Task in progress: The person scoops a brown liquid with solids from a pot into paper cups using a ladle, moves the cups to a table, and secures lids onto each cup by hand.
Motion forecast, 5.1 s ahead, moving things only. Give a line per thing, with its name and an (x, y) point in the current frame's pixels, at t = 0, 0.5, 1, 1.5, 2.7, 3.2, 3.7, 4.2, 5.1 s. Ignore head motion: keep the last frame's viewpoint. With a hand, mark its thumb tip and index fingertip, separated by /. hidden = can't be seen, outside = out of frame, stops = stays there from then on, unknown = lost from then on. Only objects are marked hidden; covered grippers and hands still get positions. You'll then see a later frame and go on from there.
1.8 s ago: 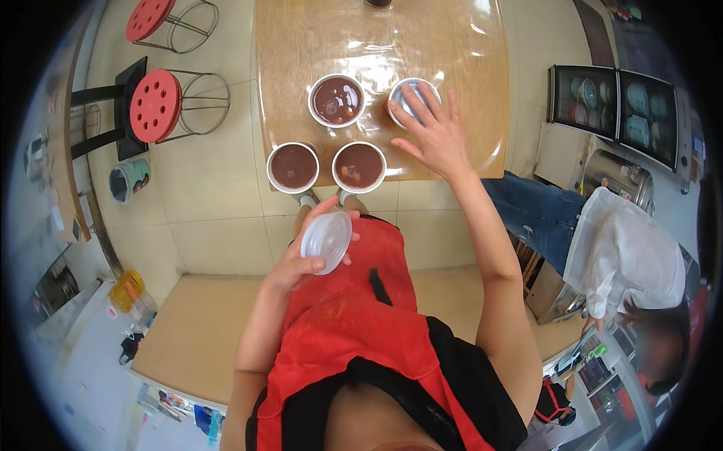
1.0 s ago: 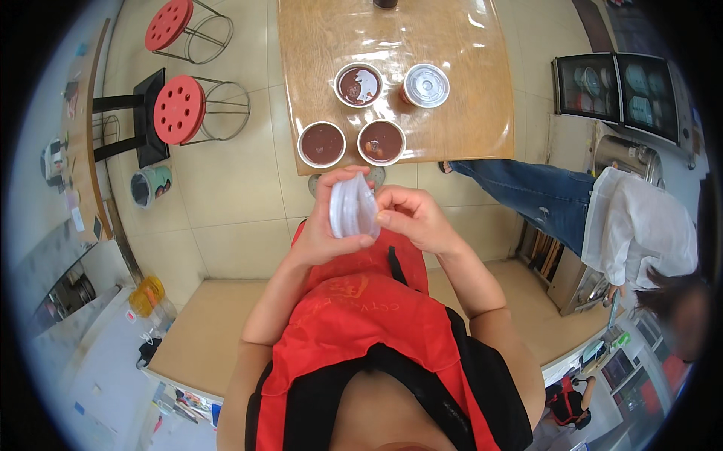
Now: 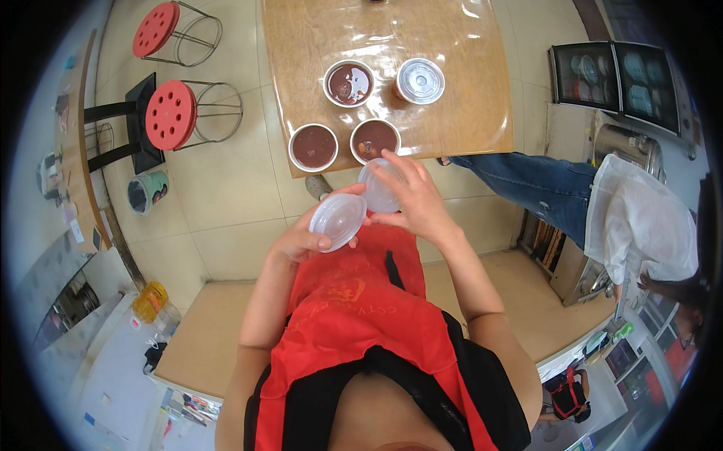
stack of clear plastic lids: (337, 222) (336, 189) (339, 190) (344, 192) (350, 191) (349, 191) (349, 185) (346, 182) (336, 208)
orange paper cup: (375, 141) (375, 141) (375, 141) (375, 141) (374, 143) (373, 141) (383, 145) (385, 139) (422, 136)
clear plastic lid: (383, 185) (373, 144) (374, 141) (374, 140) (373, 143) (372, 141) (383, 145) (385, 139) (427, 137)
left hand: (328, 245)/(360, 191) (345, 214)/(351, 162) (348, 212)/(354, 160) (354, 217)/(358, 166) (364, 215)/(361, 163) (362, 216)/(358, 164) (353, 200)/(356, 157) (344, 189)/(360, 154) (338, 219)/(343, 171)
right hand: (373, 217)/(373, 166) (364, 169)/(369, 126) (365, 161)/(350, 134) (367, 158)/(351, 137) (397, 144)/(394, 130) (378, 163)/(376, 128) (388, 167)/(387, 135) (383, 158)/(365, 150) (412, 152)/(442, 121)

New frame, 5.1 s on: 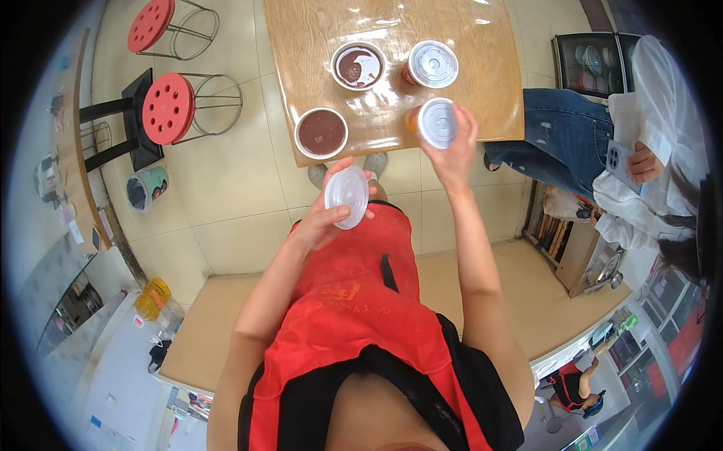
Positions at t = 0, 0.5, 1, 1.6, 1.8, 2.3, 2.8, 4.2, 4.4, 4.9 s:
stack of clear plastic lids: (347, 197) (368, 189) (389, 133) (383, 124) (383, 124) (383, 124) (383, 124) (391, 155) (381, 150) (388, 113)
orange paper cup: (434, 122) (464, 111) (466, 115) (463, 117) (464, 113) (476, 117) (458, 111) (467, 116) stops
clear plastic lid: (438, 123) (471, 110) (475, 112) (472, 111) (473, 107) (490, 113) (474, 111) stops
clear plastic lid: hidden hidden hidden hidden hidden hidden hidden hidden (407, 140) (407, 163)
left hand: (349, 209)/(351, 159) (369, 200)/(372, 155) (397, 153)/(388, 112) (440, 135)/(449, 101) (439, 134)/(445, 102) (465, 140)/(473, 101) (465, 132)/(481, 110) (405, 190)/(382, 130) (402, 173)/(375, 125) (393, 157)/(390, 148)
right hand: (423, 138)/(454, 106) (442, 127)/(482, 98) (441, 133)/(481, 102) (445, 136)/(452, 104) (447, 133)/(442, 107) (451, 134)/(486, 114) (445, 131)/(464, 112) (403, 162)/(397, 166) (425, 152)/(421, 155) (433, 170)/(425, 170)

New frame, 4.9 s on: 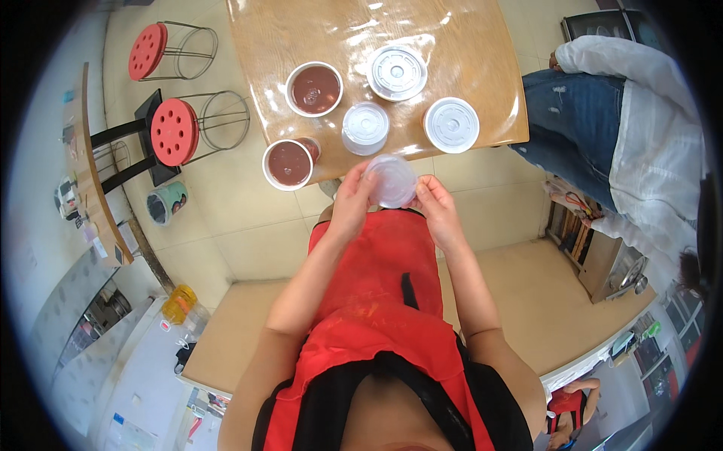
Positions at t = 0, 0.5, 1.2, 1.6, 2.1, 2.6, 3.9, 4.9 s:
clear plastic lid: (390, 182) (325, 195) (286, 165) (287, 163) (295, 170) (290, 155) (289, 164) (289, 164)
left hand: (375, 176)/(375, 164) (306, 210)/(304, 194) (287, 182)/(290, 157) (269, 164)/(281, 140) (302, 181)/(316, 143) (304, 168)/(319, 149) (277, 134)/(291, 126) (352, 211)/(352, 209)
right hand: (418, 187)/(412, 186) (327, 214)/(341, 164) (286, 178)/(291, 143) (290, 174)/(277, 156) (289, 186)/(299, 191) (290, 184)/(319, 156) (348, 135)/(378, 104) (348, 245)/(365, 148)

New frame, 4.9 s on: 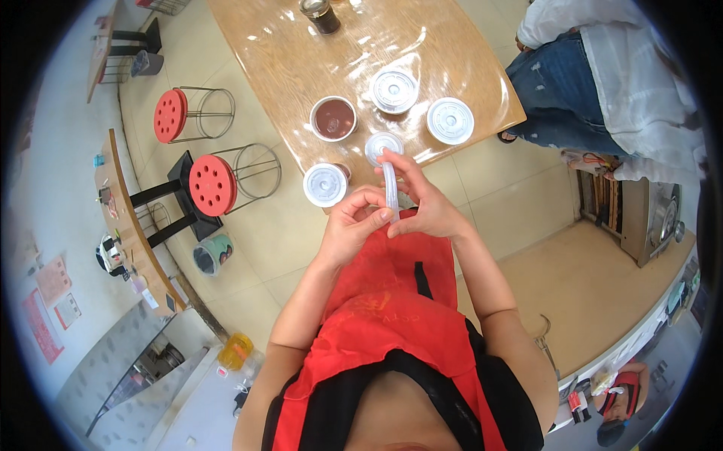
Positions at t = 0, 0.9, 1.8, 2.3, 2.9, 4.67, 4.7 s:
clear plastic lid: (392, 189) (356, 140) (342, 124) (336, 121) (339, 123) (329, 118) (329, 118)
clear plastic lid: hidden (276, 150) (298, 112) stops
left hand: (384, 207)/(384, 206) (270, 165)/(264, 160) (338, 146)/(336, 110) (322, 126)/(328, 108) (346, 141)/(355, 104) (311, 93)/(332, 95) (309, 94)/(331, 95)
right hand: (386, 235)/(384, 155) (341, 162)/(362, 111) (339, 144)/(328, 106) (345, 140)/(328, 109) (335, 138)/(356, 104) stops

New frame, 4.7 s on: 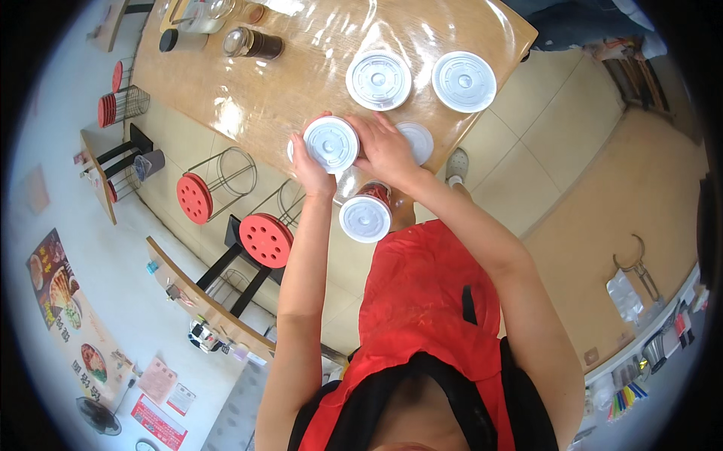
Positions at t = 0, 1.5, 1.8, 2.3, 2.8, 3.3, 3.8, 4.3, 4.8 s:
stack of clear plastic lids: (416, 143) (555, 324) (602, 405) (603, 404) hidden hidden hidden hidden hidden
orange paper cup: (463, 82) (463, 82) (463, 82) (463, 82) (463, 82) (463, 82) (458, 69) (474, 72) (493, 43)
clear plastic lid: (463, 81) (463, 81) (463, 81) (463, 81) (463, 81) (463, 81) (459, 68) (477, 71) (496, 42)
roll of clear sealing film: hidden hidden (687, 314) (687, 314) (688, 276) (684, 232) (577, 272) (631, 108) (638, 54)
left hand: (295, 131)/(318, 117) (556, 321)/(564, 301) (565, 344)/(574, 328) (515, 283)/(521, 266) (400, 301)/(392, 290) (436, 270)/(432, 256) (485, 100)/(489, 55) (483, 90)/(491, 50) (537, 59)/(509, 25)
right hand: (349, 160)/(348, 120) (559, 341)/(580, 320) (601, 400)/(605, 403) (642, 369)/(645, 371) (692, 267)/(698, 269) (681, 234)/(681, 229) (595, 231)/(564, 192) (621, 99)/(577, 79) (626, 63)/(567, 42)

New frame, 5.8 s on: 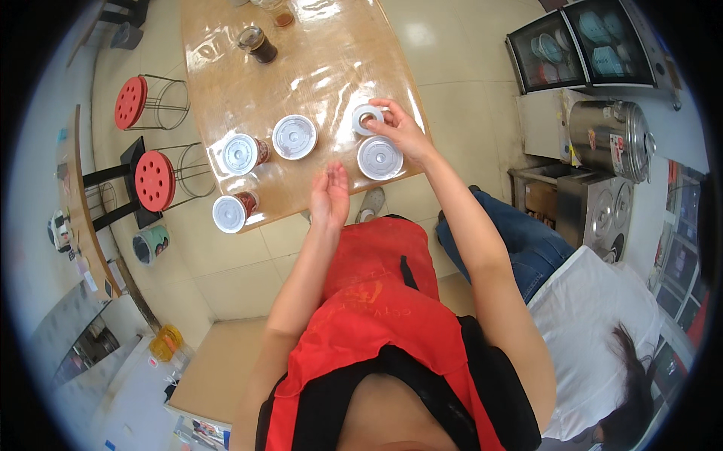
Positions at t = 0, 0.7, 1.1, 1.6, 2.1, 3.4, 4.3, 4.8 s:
orange paper cup: (380, 158) (380, 158) (380, 165) (380, 155) (388, 161) (403, 166) (382, 164) (407, 166)
clear plastic lid: (380, 158) (380, 158) (380, 165) (377, 153) hidden (392, 168) (379, 162) (401, 164)
roll of clear sealing film: (368, 120) (361, 127) (353, 132) (448, 89) (362, 229) (396, 192) (420, 171) (419, 189)
left hand: (321, 172)/(323, 169) (369, 182)/(364, 185) (369, 181)/(390, 188) (362, 182)/(376, 170) (367, 165)/(390, 153) (398, 162)/(402, 150) (381, 144)/(377, 137) (388, 166)/(393, 138)
right hand: (369, 125)/(369, 106) (360, 132)/(356, 116) (348, 139)/(347, 127) (436, 81)/(430, 72) (345, 224)/(354, 208) (377, 188)/(377, 174) (400, 163)/(401, 153) (400, 182)/(407, 176)

